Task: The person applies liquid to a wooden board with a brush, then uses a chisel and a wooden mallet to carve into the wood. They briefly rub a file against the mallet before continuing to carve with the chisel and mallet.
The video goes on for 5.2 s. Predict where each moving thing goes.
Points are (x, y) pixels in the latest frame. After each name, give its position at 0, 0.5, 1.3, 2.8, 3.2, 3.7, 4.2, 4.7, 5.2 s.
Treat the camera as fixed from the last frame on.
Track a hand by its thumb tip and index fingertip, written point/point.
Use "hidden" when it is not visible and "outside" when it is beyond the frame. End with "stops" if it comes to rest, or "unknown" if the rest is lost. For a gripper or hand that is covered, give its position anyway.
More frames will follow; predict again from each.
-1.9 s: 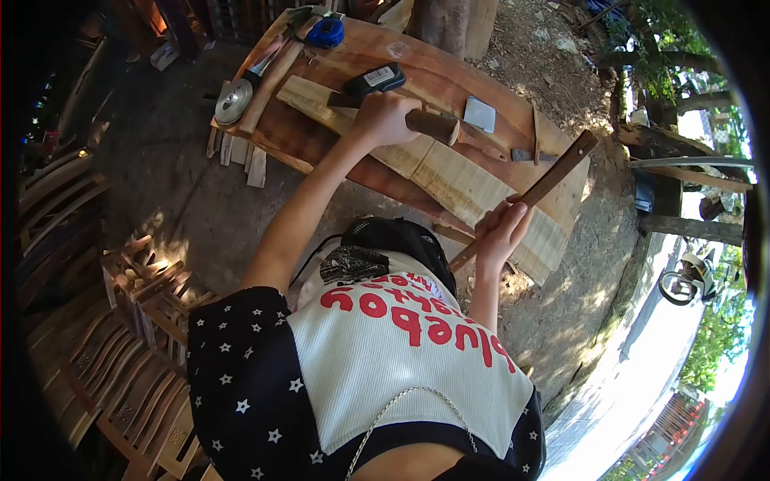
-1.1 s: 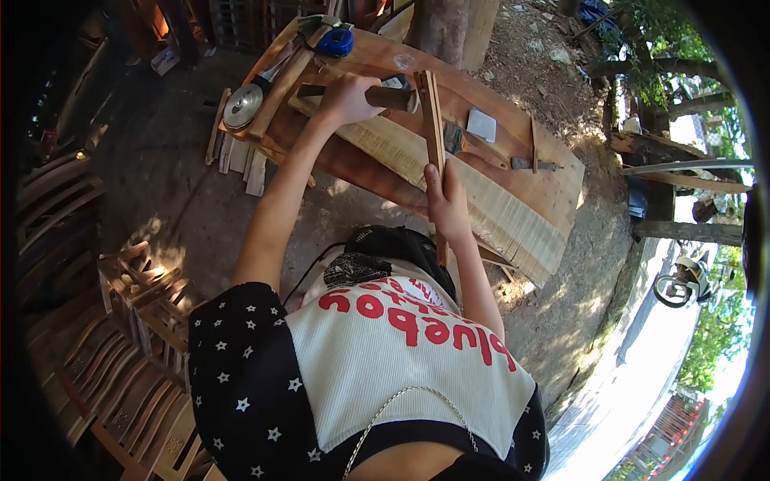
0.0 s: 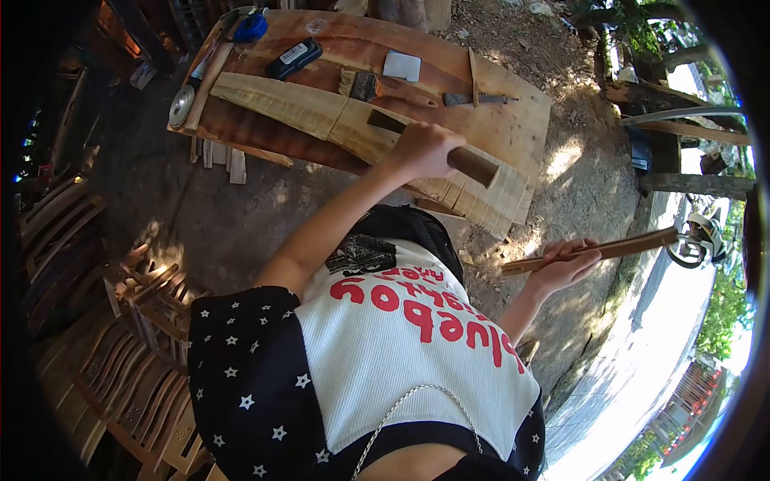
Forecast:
wooden-handled chisel: (440, 152) (374, 103) (281, 76) (417, 145) (375, 120) (321, 99) (272, 79) (257, 68) (426, 182)
wooden stick mallet: (592, 253) (488, 178) (361, 113) (548, 252) (450, 189) (461, 177) (360, 132) (389, 136) (536, 218)
left hand: (456, 164)/(453, 154) (392, 108)/(384, 100) (299, 75)/(292, 65) (428, 157)/(426, 147) (390, 130)/(388, 116) (340, 104)/(334, 95) (292, 80)/(286, 69) (282, 66)/(274, 60) (439, 194)/(439, 183)
right hand: (594, 247)/(579, 234) (473, 172)/(464, 171) (353, 121)/(356, 130) (525, 255)/(528, 244) (451, 206)/(464, 201) (415, 186)/(427, 183) (355, 144)/(371, 146) (377, 155)/(392, 162) (529, 218)/(522, 215)

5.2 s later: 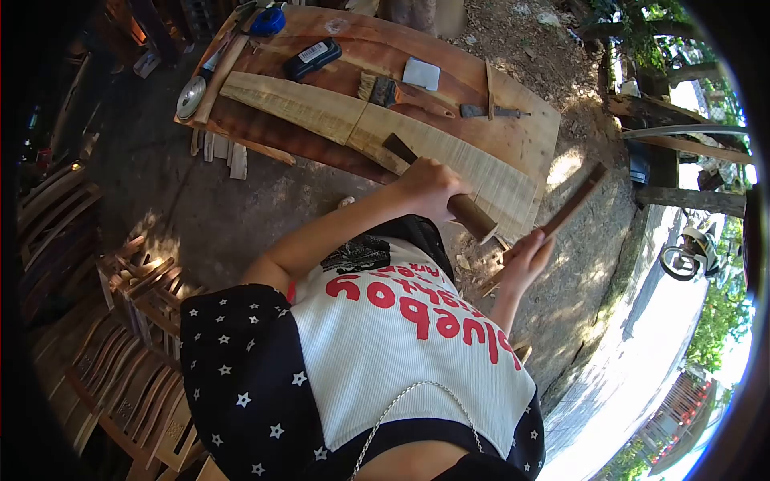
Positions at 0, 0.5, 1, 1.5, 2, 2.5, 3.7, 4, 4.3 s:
wooden-handled chisel: (443, 192) (413, 152) (365, 118) (315, 93) (277, 82) (266, 81) (371, 129) (332, 108) (300, 88)
wooden stick mallet: (545, 232) (553, 250) (427, 171) (477, 152) (354, 125) (437, 141) (509, 212) (489, 183) (438, 145)
left hand: (454, 205)/(456, 194) (426, 164)/(424, 154) (383, 132)/(382, 119) (332, 99)/(327, 90) (297, 87)/(292, 75) (296, 86)/(291, 68) (387, 136)/(385, 126) (352, 115)/(350, 102) (320, 92)/(316, 81)
right hand: (539, 232)/(531, 228) (523, 246)/(518, 237) (428, 185)/(437, 183) (420, 156)/(425, 155) (346, 143)/(364, 137) (414, 151)/(423, 157) (467, 218)/(468, 212) (445, 188)/(450, 183) (401, 157)/(413, 154)

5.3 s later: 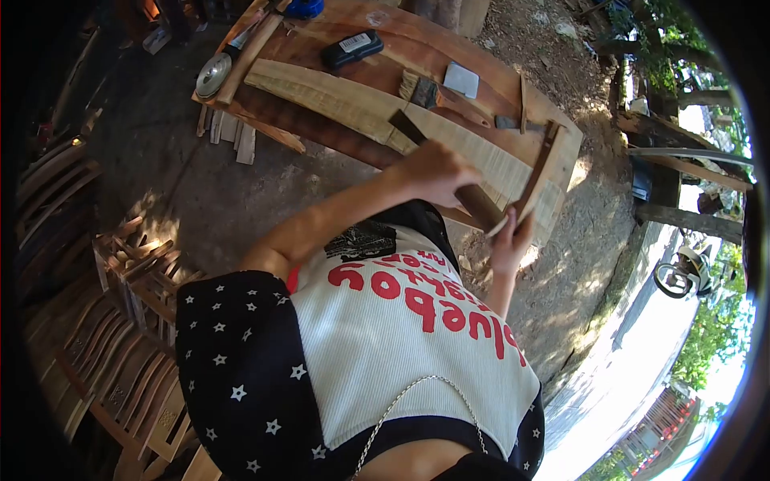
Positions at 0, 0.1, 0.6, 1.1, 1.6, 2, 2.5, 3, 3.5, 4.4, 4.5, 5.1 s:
wooden-handled chisel: (451, 174) (473, 205) (442, 152) (390, 108) (342, 81) (308, 70) (366, 98) (472, 186) (441, 153) (332, 86) (324, 82) (336, 82)
wooden stick mallet: (525, 202) (571, 244) (543, 252) (544, 209) (435, 147) (460, 128) (507, 156) (600, 312) (496, 219) (499, 167) (399, 145) (493, 158)
left hand: (457, 192)/(468, 179) (478, 221)/(484, 212) (454, 163)/(459, 152) (413, 115)/(410, 105) (365, 86)/(361, 73) (332, 71)/(326, 58) (385, 108)/(387, 90) (489, 201)/(487, 193) (453, 166)/(456, 154) (357, 94)/(350, 84) (347, 88)/(340, 79) (361, 93)/(358, 80)
right hand: (515, 208)/(515, 205) (557, 241)/(554, 238) (519, 255)/(522, 253) (498, 204)/(504, 202) (422, 164)/(439, 162) (425, 136)/(439, 133) (496, 164)/(494, 163) (597, 298)/(592, 282) (499, 227)/(508, 220) (450, 164)/(454, 162) (393, 158)/(411, 157) (479, 164)/(473, 172)

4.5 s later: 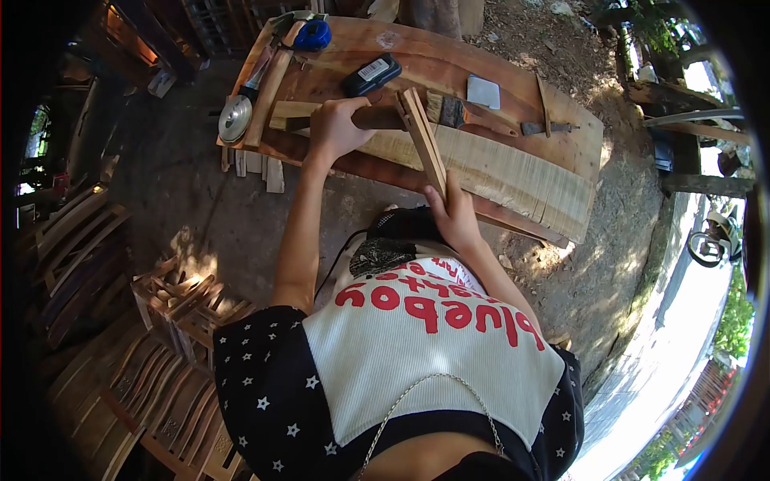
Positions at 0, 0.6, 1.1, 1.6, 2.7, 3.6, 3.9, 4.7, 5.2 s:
wooden-handled chisel: (353, 118) (364, 117) (530, 214) (518, 185) (386, 125) (334, 101) (364, 101) (514, 168) (453, 121)
wooden stick mallet: (437, 172) (528, 174) (643, 293) (599, 265) (476, 194) (427, 158) (498, 168) (570, 234) (595, 218)
left hand: (377, 121)/(368, 112) (391, 124)/(386, 111) (540, 230)/(540, 222) (527, 194)/(529, 187) (406, 129)/(402, 115) (359, 101)/(352, 90) (392, 105)/(387, 93) (529, 179)/(530, 169) (474, 128)/(470, 116)
right hand: (433, 186)/(450, 181) (515, 182)/(510, 189) (637, 282)/(626, 274) (584, 266)/(580, 261) (470, 207)/(487, 207) (426, 172)/(444, 171) (484, 182)/(494, 189) (572, 243)/(562, 245) (574, 212)/(565, 209)

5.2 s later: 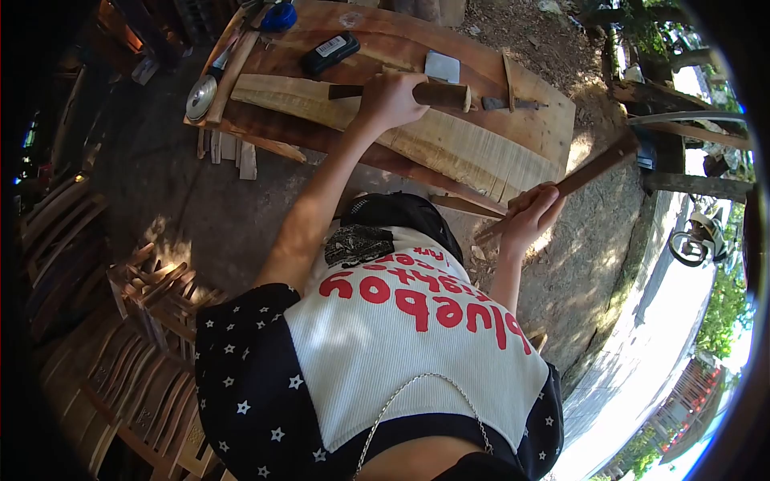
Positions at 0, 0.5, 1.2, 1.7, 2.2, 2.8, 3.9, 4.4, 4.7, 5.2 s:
wooden-handled chisel: (407, 93) (339, 70) (289, 66) (473, 149) (475, 136) (400, 106) (290, 68) (460, 138) (494, 164) (453, 131)
wooden stick mallet: (559, 190) (414, 117) (368, 101) (551, 194) (549, 213) (465, 164) (370, 113) (562, 207) (600, 241) (545, 209)
left hand: (428, 99)/(424, 87) (364, 68)/(359, 56) (312, 66)/(305, 52) (485, 159)/(487, 147) (499, 148)/(494, 138) (425, 108)/(418, 99) (312, 66)/(305, 57) (479, 147)/(478, 137) (511, 180)/(512, 169) (474, 141)/(471, 129)
right hand: (536, 183)/(526, 181) (430, 117)/(429, 119) (376, 96)/(382, 105) (549, 191)/(537, 199) (549, 214)/(536, 222) (485, 167)/(470, 177) (366, 110)/(369, 118) (558, 204)/(546, 210) (595, 231)/(583, 231) (543, 215)/(533, 216)

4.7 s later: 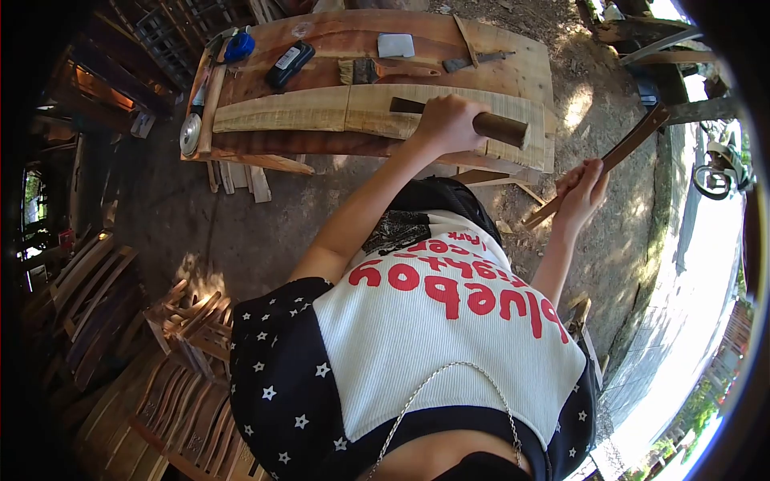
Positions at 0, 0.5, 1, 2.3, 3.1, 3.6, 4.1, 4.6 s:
wooden-handled chisel: (463, 119) (412, 99) (329, 95) (312, 101) (454, 130) (433, 80) (374, 60) (361, 68)
wooden stick mallet: (599, 170) (529, 150) (490, 117) (492, 130) (584, 184) (593, 149) (565, 128) (539, 105)
left hand: (486, 130)/(483, 119) (436, 102)/(430, 92) (355, 91)/(346, 84) (338, 101)/(330, 92) (478, 139)/(473, 132) (477, 94)/(453, 70) (413, 36)/(396, 51) (382, 38)/(373, 48)
right hand: (590, 159)/(578, 163) (527, 157)/(519, 162) (467, 122)/(468, 129) (478, 129)/(477, 141) (577, 186)/(564, 182) (588, 149)/(574, 147) (558, 125)/(548, 126) (530, 106)/(533, 118)

